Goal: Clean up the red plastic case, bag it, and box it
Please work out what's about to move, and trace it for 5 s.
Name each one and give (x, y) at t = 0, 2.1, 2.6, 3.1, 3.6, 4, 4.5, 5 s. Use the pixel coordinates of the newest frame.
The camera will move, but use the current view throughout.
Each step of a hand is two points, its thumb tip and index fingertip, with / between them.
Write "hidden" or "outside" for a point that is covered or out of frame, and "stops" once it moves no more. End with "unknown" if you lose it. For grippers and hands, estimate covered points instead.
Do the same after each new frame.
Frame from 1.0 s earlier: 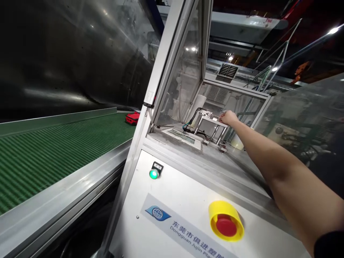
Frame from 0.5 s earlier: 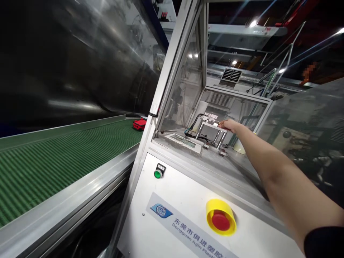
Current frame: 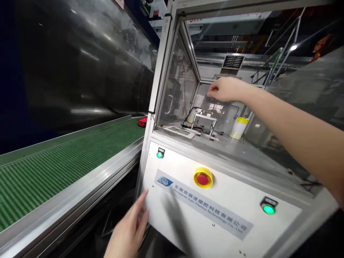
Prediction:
red and black plastic case: (143, 122) (143, 122) (117, 129) outside hidden hidden hidden hidden
right hand: (211, 94)/(218, 97) (104, 134)/(111, 131) unknown

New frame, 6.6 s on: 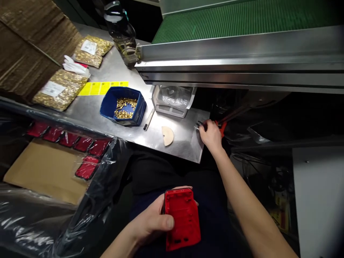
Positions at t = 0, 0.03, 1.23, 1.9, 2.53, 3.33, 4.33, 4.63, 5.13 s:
red and black plastic case: (182, 219) (182, 219) (187, 213) (190, 214) (189, 210) (192, 209) stops
small metal nail clipper: (200, 125) (201, 126) (186, 195) (188, 195) (197, 158) (187, 189) (188, 188) (188, 189) (189, 192)
left hand: (173, 225)/(189, 190) (172, 225)/(189, 190) (194, 220)/(193, 181) (198, 218)/(193, 179) (187, 205)/(188, 178) (191, 205)/(192, 176) stops
right hand: (201, 127)/(202, 126) (202, 128)/(202, 126) (192, 203)/(184, 195) (196, 201)/(190, 199) (197, 161)/(197, 159) (195, 196)/(190, 190) (194, 195)/(191, 188) (192, 196)/(191, 191) (194, 199)/(192, 194)

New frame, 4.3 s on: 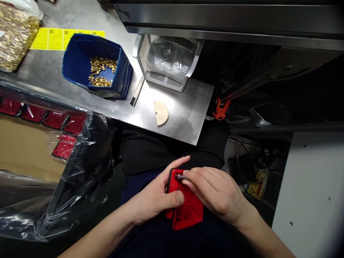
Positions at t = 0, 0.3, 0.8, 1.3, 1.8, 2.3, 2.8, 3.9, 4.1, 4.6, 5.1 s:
red and black plastic case: (185, 200) (185, 201) (185, 203) (184, 205) (182, 208) (183, 207) (183, 206) (176, 196) (173, 194) stops
small metal nail clipper: (181, 176) (181, 177) (182, 181) (179, 180) (179, 182) (179, 180) (180, 179) (197, 146) (179, 186) (173, 187) (187, 170)
left hand: (185, 195)/(186, 159) (184, 194)/(187, 159) (185, 197)/(185, 159) (181, 199)/(186, 162) (179, 201)/(190, 165) (177, 198)/(190, 164) (179, 199)/(192, 165) (166, 214)/(179, 161) (170, 214)/(178, 160) (185, 221)/(182, 164) (174, 212)/(180, 162)
right hand: (187, 183)/(184, 176) (186, 184)/(185, 179) (188, 187)/(185, 182) (188, 186)/(183, 181) (191, 189)/(185, 184) (189, 187)/(188, 188) (189, 187)/(188, 186) (196, 151)/(196, 147) (180, 194)/(177, 189) (174, 192)/(169, 188) (189, 174)/(186, 171)

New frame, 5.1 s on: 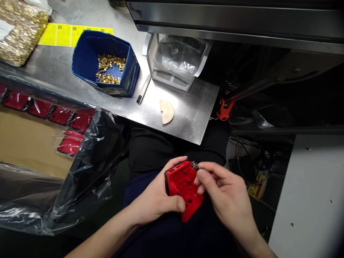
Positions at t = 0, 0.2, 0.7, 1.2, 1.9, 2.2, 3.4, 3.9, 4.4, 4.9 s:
red and black plastic case: (184, 189) (184, 190) (173, 181) (184, 163) (188, 163) (186, 168) (182, 162) (184, 161) (186, 155) (186, 156)
small metal nail clipper: (196, 167) (205, 134) (190, 115) stops
left hand: (186, 206)/(187, 159) (182, 199)/(186, 159) (150, 170)/(177, 153) (164, 147)/(180, 144) (176, 163)/(180, 146) (177, 160)/(186, 150) (170, 146)/(180, 148) (185, 150)/(187, 142) (193, 178)/(182, 132) (195, 171)/(191, 136)
right hand: (197, 171)/(193, 169) (205, 138)/(203, 136) (188, 120)/(193, 114) (192, 173)/(184, 169) (201, 163)/(189, 168) (189, 174)/(180, 170) (185, 165)/(178, 165) (186, 160)/(178, 156) (189, 169)/(180, 171) (192, 171)/(180, 165)

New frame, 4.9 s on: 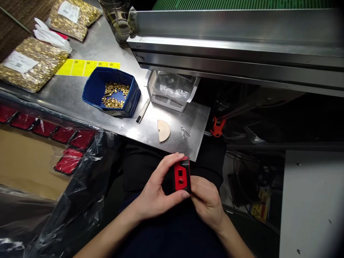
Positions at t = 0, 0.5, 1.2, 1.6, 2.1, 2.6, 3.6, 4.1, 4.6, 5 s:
red and black plastic case: (182, 176) (178, 178) (173, 181) (152, 190) (157, 188) (155, 196) (161, 202) (161, 204) (162, 205) (161, 202)
beige half-round sponge: (163, 130) (163, 130) (163, 130) (163, 130) (161, 132) (178, 185) (172, 198) (167, 203) (167, 208) (165, 199)
left hand: (189, 191)/(185, 157) (165, 160)/(173, 156) (164, 160)/(179, 165) (150, 186)/(153, 169) (163, 178)/(162, 165) (156, 176)/(164, 171) (163, 176)/(170, 179) (162, 179)/(169, 181) stops
right hand: (187, 191)/(176, 185) (195, 169)/(187, 172) (188, 171)/(183, 169) (174, 146)/(172, 143) (159, 130)/(165, 124) (176, 192)/(174, 186) (176, 208)/(178, 210) (174, 212)/(177, 214) (172, 210)/(177, 211) (170, 208)/(177, 208)

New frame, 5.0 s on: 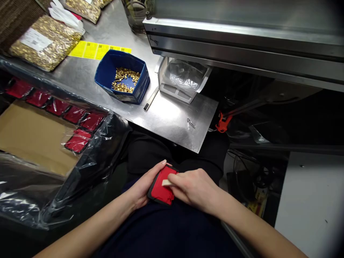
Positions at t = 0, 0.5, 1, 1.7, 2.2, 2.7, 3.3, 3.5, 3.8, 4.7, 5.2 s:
red and black plastic case: (163, 185) (163, 186) (164, 185) (154, 178) (144, 173) (159, 168) (166, 174) (183, 179) (155, 170) (171, 166) (193, 149)
beige half-round sponge: (167, 183) (168, 191) (174, 189) (166, 127) (168, 124) stops
orange air blow gun: (223, 123) (223, 123) (223, 123) (223, 123) (220, 125) (202, 175) (210, 171) (210, 170) (218, 182) (225, 121) (225, 121)
left hand: (166, 161)/(172, 169) (166, 161)/(171, 168) (166, 160)/(171, 167) (149, 156)/(159, 158) (138, 154)/(150, 150) (160, 161)/(160, 151) (171, 189)/(170, 153) (179, 189)/(192, 162) (155, 156)/(162, 152) (169, 151)/(172, 147) (180, 130)/(179, 127)
right hand: (172, 190)/(178, 191) (174, 193)/(178, 193) (174, 189)/(179, 190) (170, 123)/(174, 118) (227, 127)/(218, 119) (215, 176)/(210, 169) (222, 174)/(221, 175) (230, 171)/(232, 173) (225, 179)/(222, 175) (228, 136)/(221, 136) (198, 148)/(198, 150)

